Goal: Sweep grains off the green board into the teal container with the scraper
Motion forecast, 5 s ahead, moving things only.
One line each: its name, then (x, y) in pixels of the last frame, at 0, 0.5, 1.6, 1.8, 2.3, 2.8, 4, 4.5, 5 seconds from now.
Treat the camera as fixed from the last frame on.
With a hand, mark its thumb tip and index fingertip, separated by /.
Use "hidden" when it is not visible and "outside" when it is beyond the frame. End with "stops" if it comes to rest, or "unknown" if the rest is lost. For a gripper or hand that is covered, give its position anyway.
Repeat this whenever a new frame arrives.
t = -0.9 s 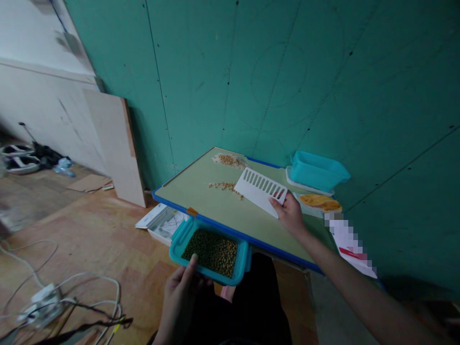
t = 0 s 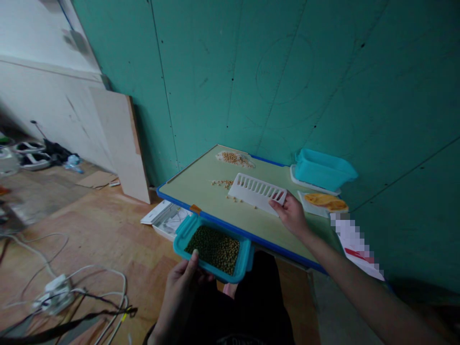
teal container of beans: (213, 247) (215, 248) (204, 248) (198, 243) stops
white slotted scraper: (257, 194) (286, 210) (261, 198) (250, 194) (232, 210) (244, 183) (234, 211) (231, 175) (230, 179)
left hand: (199, 253)/(201, 270) (202, 256)/(204, 274) (187, 249)/(188, 267) (184, 243)/(183, 264) (186, 241)/(189, 255) (186, 247)/(190, 260) (187, 242)/(191, 257) (187, 244)/(191, 258) (185, 242)/(188, 258)
right hand: (269, 200)/(272, 196) (298, 224)/(300, 219) (273, 206)/(278, 209) (261, 204)/(266, 207) (248, 216)/(252, 218) (255, 189)/(260, 190) (249, 221)/(254, 224) (240, 181)/(245, 181) (240, 184)/(246, 185)

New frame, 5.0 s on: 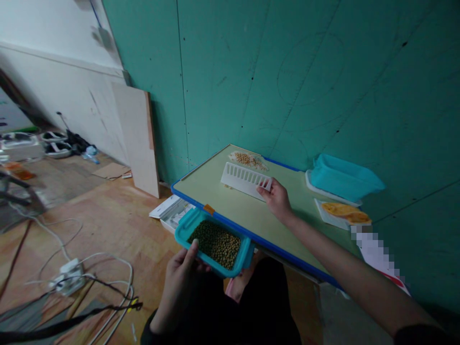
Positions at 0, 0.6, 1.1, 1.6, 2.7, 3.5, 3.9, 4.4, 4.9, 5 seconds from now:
white slotted scraper: (246, 181) (244, 204) (260, 189) (254, 173) (250, 175) (249, 176) (246, 179) (241, 182) (267, 180) (288, 192)
small scatter of grains: (249, 186) (249, 186) (249, 186) (249, 186) (245, 185) (239, 189) (242, 188) (244, 187) stops
left hand: (199, 243)/(201, 259) (198, 240)/(199, 257) (200, 247)/(200, 263) (204, 251)/(204, 267) (204, 251)/(205, 265) (204, 252)/(205, 266) (204, 252)/(206, 263) (202, 249)/(204, 264) stops
right hand: (257, 187)/(262, 188) (259, 211)/(265, 211) (273, 197)/(277, 194) (264, 180)/(267, 175) (260, 180)/(264, 176) (260, 181)/(263, 177) (257, 185)/(260, 180) (254, 188)/(257, 184) (280, 190)/(283, 186) (298, 202)/(302, 198)

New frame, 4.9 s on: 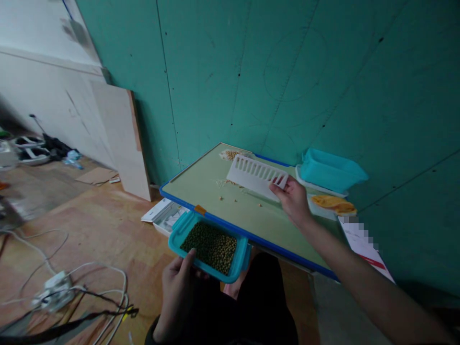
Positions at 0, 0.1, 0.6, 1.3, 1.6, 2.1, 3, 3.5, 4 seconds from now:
white slotted scraper: (257, 177) (278, 188) (273, 204) (235, 213) (272, 168) (277, 179) (265, 179) (260, 179) (254, 183)
small scatter of grains: (224, 183) (224, 183) (224, 183) (224, 183) (224, 183) (224, 183) (224, 183) (231, 184) (232, 191)
left hand: (195, 250)/(195, 267) (195, 250)/(195, 266) (199, 243)/(198, 262) (191, 238)/(190, 256) (192, 246)/(192, 265) (203, 253)/(203, 267) (203, 253)/(202, 269) (200, 254)/(200, 269) (201, 250)/(202, 262)
right hand: (269, 187)/(273, 182) (288, 197)/(291, 193) (283, 216)/(285, 215) (252, 217)/(256, 219) (284, 177)/(287, 174) (291, 181)/(292, 181) (278, 182)/(279, 181) (273, 182)/(274, 180) (267, 186)/(269, 184)

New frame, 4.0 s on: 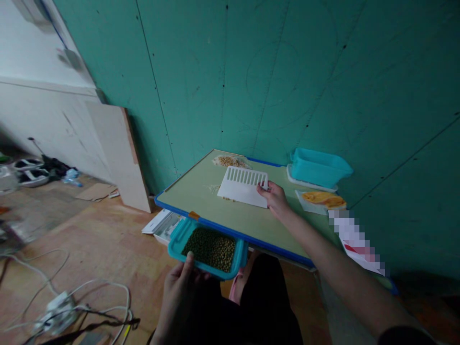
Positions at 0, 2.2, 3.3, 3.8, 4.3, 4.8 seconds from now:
white slotted scraper: (244, 186) (252, 178) (247, 180) (245, 182) (244, 183) (277, 197)
left hand: (194, 255)/(196, 267) (195, 258)/(194, 269) (192, 257)/(194, 264) (199, 262)/(197, 270) (199, 263)/(198, 275) (201, 259)/(201, 273)
right hand: (255, 188)/(258, 185) (262, 180)/(263, 179) (257, 181)/(260, 179) (255, 182)/(257, 181) (254, 183)/(257, 182) (289, 200)/(290, 195)

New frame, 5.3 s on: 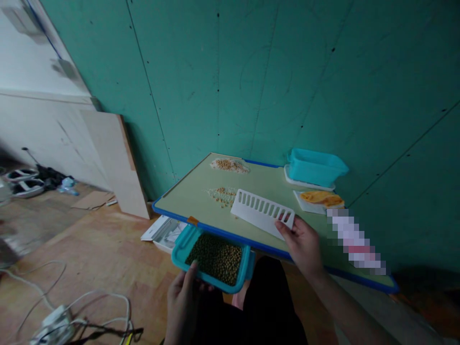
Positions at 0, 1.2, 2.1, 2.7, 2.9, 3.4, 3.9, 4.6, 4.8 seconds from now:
teal container of beans: (213, 258) (208, 252) (203, 250) stops
white slotted scraper: (262, 213) (258, 204) (238, 219) (251, 195) (249, 197) (242, 206) (236, 202) (238, 196) (242, 198)
left hand: (197, 262)/(199, 278) (195, 259)/(199, 266) (187, 249)/(189, 264) (191, 252)/(193, 267) (192, 252)/(195, 263) (190, 252)/(193, 265) stops
right hand: (276, 222)/(276, 217) (271, 210)/(271, 205) (254, 223)/(254, 221) (263, 200)/(264, 197) (261, 201)/(262, 198) (255, 211)/(256, 209) (249, 209)/(250, 206) (250, 200)/(251, 195) (254, 203)/(256, 198)

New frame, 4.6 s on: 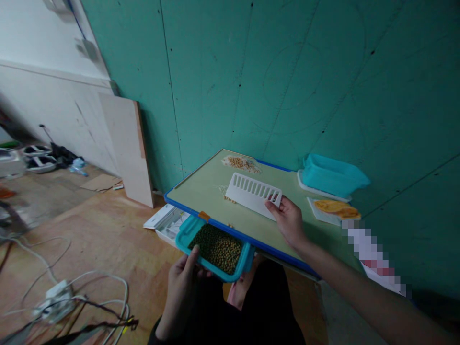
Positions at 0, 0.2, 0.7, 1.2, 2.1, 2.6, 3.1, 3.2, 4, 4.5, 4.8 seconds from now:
white slotted scraper: (253, 196) (258, 198) (254, 206) (254, 200) (244, 219) (269, 184) (270, 183) (272, 182) (268, 185) (266, 187) (264, 188)
small scatter of grains: (227, 195) (227, 195) (227, 195) (227, 195) (227, 195) (227, 195) (227, 195) (227, 195) (227, 195) (227, 195) (249, 193)
left hand: (199, 248)/(201, 260) (198, 248)/(202, 260) (197, 248)/(200, 258) (194, 248)/(193, 265) (195, 249)/(197, 263) (204, 260)/(206, 268) stops
right hand: (266, 201)/(267, 197) (271, 205)/(271, 200) (268, 213)/(268, 210) (268, 207)/(268, 203) (260, 225)/(262, 224) (280, 185)/(283, 185) (283, 186)/(284, 185) (284, 186)/(286, 184) (282, 188)/(282, 186) (279, 189)/(280, 188) (277, 190)/(278, 189)

